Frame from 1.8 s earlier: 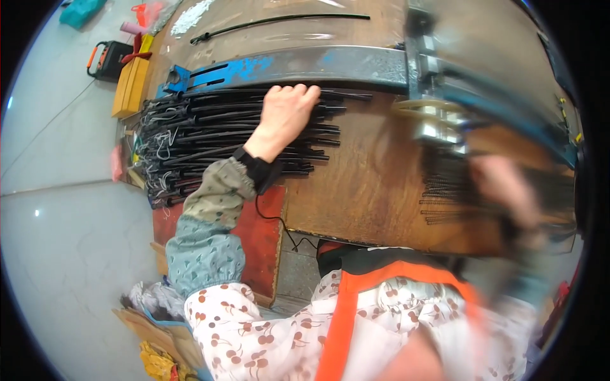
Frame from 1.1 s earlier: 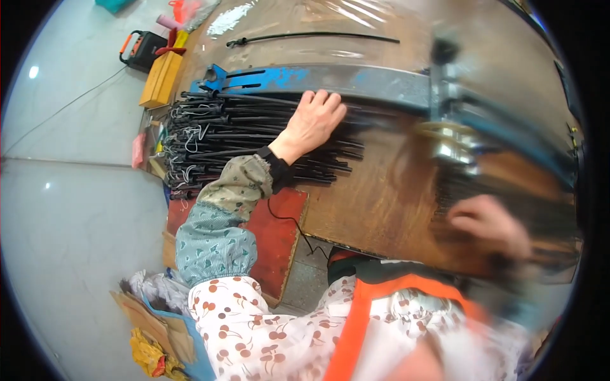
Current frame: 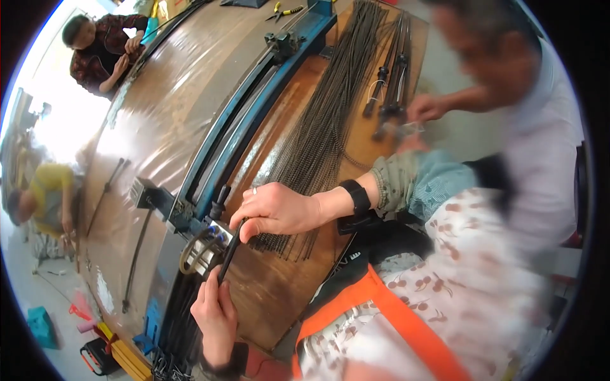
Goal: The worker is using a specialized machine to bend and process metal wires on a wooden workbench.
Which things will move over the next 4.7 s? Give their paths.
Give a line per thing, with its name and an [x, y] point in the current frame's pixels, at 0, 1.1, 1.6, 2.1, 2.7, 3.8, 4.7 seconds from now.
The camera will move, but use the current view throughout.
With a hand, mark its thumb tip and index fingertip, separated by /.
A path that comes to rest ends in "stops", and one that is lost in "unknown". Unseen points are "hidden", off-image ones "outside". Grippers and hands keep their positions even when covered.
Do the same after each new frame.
black rod with end fittings: [208, 305] [165, 221] [171, 209] [138, 266] [124, 308] [142, 332] [154, 277]
long thin coil spring: [278, 167] [290, 85] [293, 89] [233, 134] [159, 159] [169, 193] [232, 121]
left hand: [223, 282]/[218, 267] [197, 183]/[200, 161] [203, 182]/[208, 157] [151, 254]/[145, 229] [125, 307]/[116, 298] [140, 321]/[134, 316] [171, 229]/[166, 237]
right hand: [246, 245]/[234, 225] [306, 62]/[307, 57] [273, 109]/[258, 102] [243, 132]/[237, 127] [214, 136]/[198, 135] [212, 118]/[208, 125] [261, 63]/[259, 62]

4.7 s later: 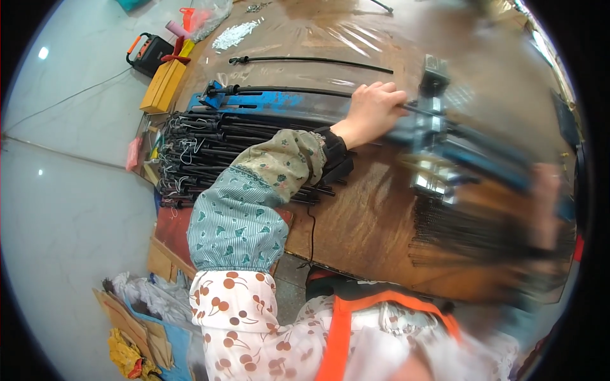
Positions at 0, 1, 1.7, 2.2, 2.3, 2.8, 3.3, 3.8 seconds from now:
black rod with end fittings: [329, 92] [354, 98] hidden hidden hidden [352, 44] stops
black rod with end fittings: hidden hidden hidden [259, 166] [284, 174] [353, 212] [383, 206] [485, 147]
long thin coil spring: [491, 145] [507, 154] hidden hidden hidden hidden hidden hidden
long thin coil spring: hidden hidden hidden hidden [492, 243] [488, 247] [496, 224] [531, 223]
black machine lever: [467, 180] [474, 177] hidden hidden hidden [479, 184] stops
left hand: [408, 111]/[397, 105] [401, 110]/[394, 107] [279, 162]/[273, 159] [300, 166]/[293, 162] [327, 177]/[318, 176] [397, 223]/[404, 213] [417, 211]/[438, 203] [491, 166]/[520, 168]
right hand: [540, 169]/[540, 167] [470, 183]/[470, 172] [473, 209]/[467, 201] [448, 256]/[448, 253] [436, 233]/[438, 232] [427, 235]/[434, 219] [444, 228]/[455, 209] [510, 217]/[520, 201]

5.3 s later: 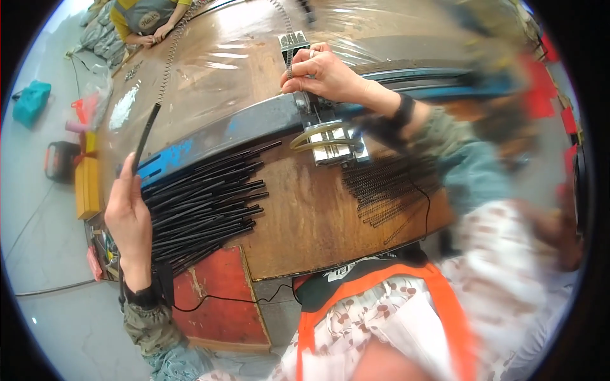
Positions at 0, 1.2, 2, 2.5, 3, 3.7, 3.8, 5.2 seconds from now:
black rod with end fittings: [129, 190] [225, 120] [209, 131] [213, 93] hidden hidden hidden [206, 36]
black rod with end fittings: hidden hidden hidden hidden hidden [216, 199] [218, 195] [340, 94]
long thin coil spring: [198, 6] [387, 78] [402, 77] hidden hidden hidden hidden hidden
long thin coil spring: hidden hidden hidden hidden hidden [427, 159] [426, 156] [454, 112]
left hand: [132, 180]/[130, 154] [287, 100]/[279, 103] [278, 102]/[270, 106] [271, 83]/[269, 82] [205, 177]/[199, 176] [258, 194]/[271, 176] [260, 194]/[274, 176] [363, 96]/[396, 76]
right hand: [286, 90]/[290, 85] [451, 69]/[453, 68] [389, 130]/[387, 116] [382, 163]/[378, 140] [396, 188]/[398, 176] [357, 184]/[353, 180] [361, 183]/[358, 179] [451, 104]/[454, 89]

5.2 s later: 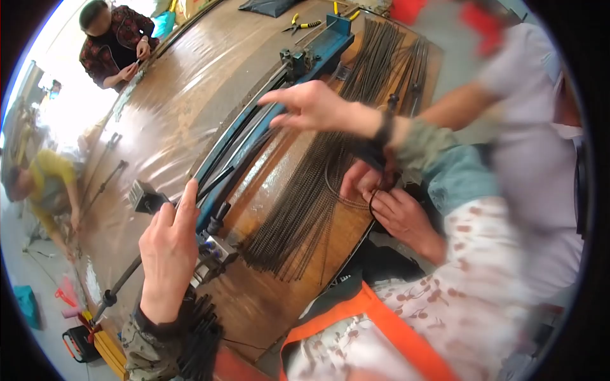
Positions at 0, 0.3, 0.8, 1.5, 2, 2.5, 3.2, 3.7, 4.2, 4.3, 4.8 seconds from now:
black rod with end fittings: [157, 243] [159, 214] [169, 226] [139, 299] [99, 340] [130, 347] [148, 267] [152, 268] [152, 267] [153, 266] [118, 257]
long thin coil spring: [281, 126] [283, 91] [291, 106] [216, 191] [128, 165] [97, 235] [229, 132] [213, 155] [224, 135] [224, 137] hidden
black machine lever: [222, 211] [222, 211] [222, 211] [222, 211] [222, 211] [222, 211] [222, 211] [222, 211] [222, 211] [221, 207] [226, 200]
left hand: [179, 219]/[182, 184] [184, 194]/[187, 173] [188, 207]/[197, 163] [149, 273]/[147, 248] [95, 338]/[83, 326] [122, 339]/[111, 331] [161, 234]/[160, 239] [161, 237]/[162, 242] [162, 234]/[161, 241] [159, 238]/[159, 244] [128, 250]/[124, 248]
right hand: [273, 122]/[265, 106] [294, 99]/[289, 85] [291, 92]/[284, 82] [196, 215]/[176, 212] [158, 207]/[156, 203] [155, 235]/[155, 229] [265, 78]/[264, 77] [262, 103]/[249, 104] [251, 187]/[233, 181] [241, 201]/[228, 195] [275, 222]/[266, 205]

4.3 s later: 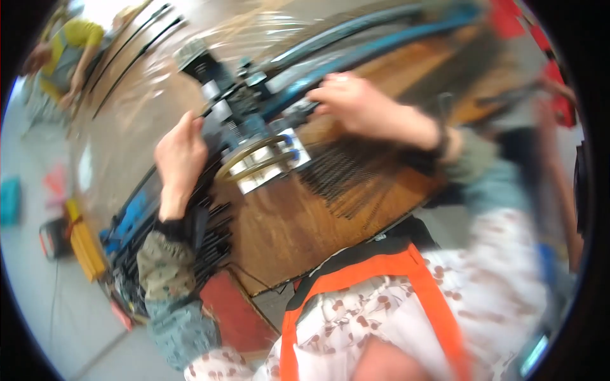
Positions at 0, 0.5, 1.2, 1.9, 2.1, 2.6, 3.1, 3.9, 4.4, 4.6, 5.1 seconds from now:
black rod with end fittings: [170, 152] [129, 136] hidden hidden hidden hidden [140, 93] [140, 93] [140, 93] [140, 93] hidden
black rod with end fittings: hidden hidden hidden [186, 277] [181, 276] [178, 270] [248, 238] [269, 79] [235, 106] [216, 154] [184, 213]
long thin coil spring: hidden hidden hidden hidden hidden hidden [408, 149] [462, 60] [430, 47] [407, 53] [381, 87]
black machine lever: [310, 106] [324, 103] stops
left hand: [198, 120]/[193, 127] [148, 127]/[145, 122] [193, 247]/[188, 249] [206, 258]/[196, 258] [198, 257]/[192, 259] [205, 246]/[199, 250] [291, 213]/[285, 203] [285, 83]/[338, 32] [270, 90]/[297, 52] [254, 134]/[276, 88] [215, 187]/[224, 153]
right hand: [326, 111]/[316, 97] [343, 150]/[339, 128] [369, 148]/[376, 139] [332, 197]/[334, 193] [328, 190]/[331, 185] [332, 178]/[333, 172] [334, 190]/[324, 172] [426, 84]/[421, 35] [444, 48]/[444, 25] [420, 48]/[419, 21] [365, 109]/[349, 62]

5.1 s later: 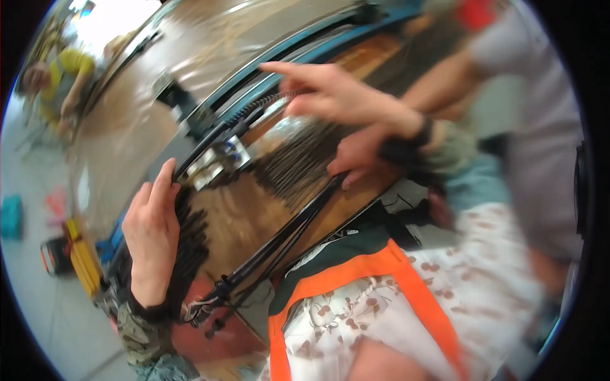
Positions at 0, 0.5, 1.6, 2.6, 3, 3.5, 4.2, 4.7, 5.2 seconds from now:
black rod with end fittings: [148, 210] [147, 249] [62, 260] [125, 196] [131, 185] [138, 175] [146, 173] [117, 179] hidden
long thin coil spring: [295, 93] [283, 118] [180, 50] [274, 55] [285, 58] [274, 62] [282, 58] hidden hidden
bunch of black rods with strings: [286, 233] [286, 233] [286, 233] [286, 233] [286, 233] [286, 233] [286, 233] [264, 245] [244, 282]
black machine lever: [254, 116] [254, 116] [254, 116] [254, 116] [254, 116] [254, 116] [275, 126] [272, 109] hidden
left hand: [172, 191]/[175, 163] [169, 225]/[167, 199] [64, 254]/[56, 244] [140, 182]/[141, 170] [177, 135]/[173, 138] [177, 138]/[175, 144] [176, 140]/[173, 146] [142, 179]/[136, 172] [275, 240]/[280, 220]
right hand: [284, 115]/[265, 79] [259, 129]/[256, 117] [206, 96]/[204, 93] [336, 18]/[332, 18] [344, 20]/[344, 18] [332, 37]/[317, 28] [282, 123]/[273, 116] [353, 200]/[345, 195] [351, 153]/[334, 151]

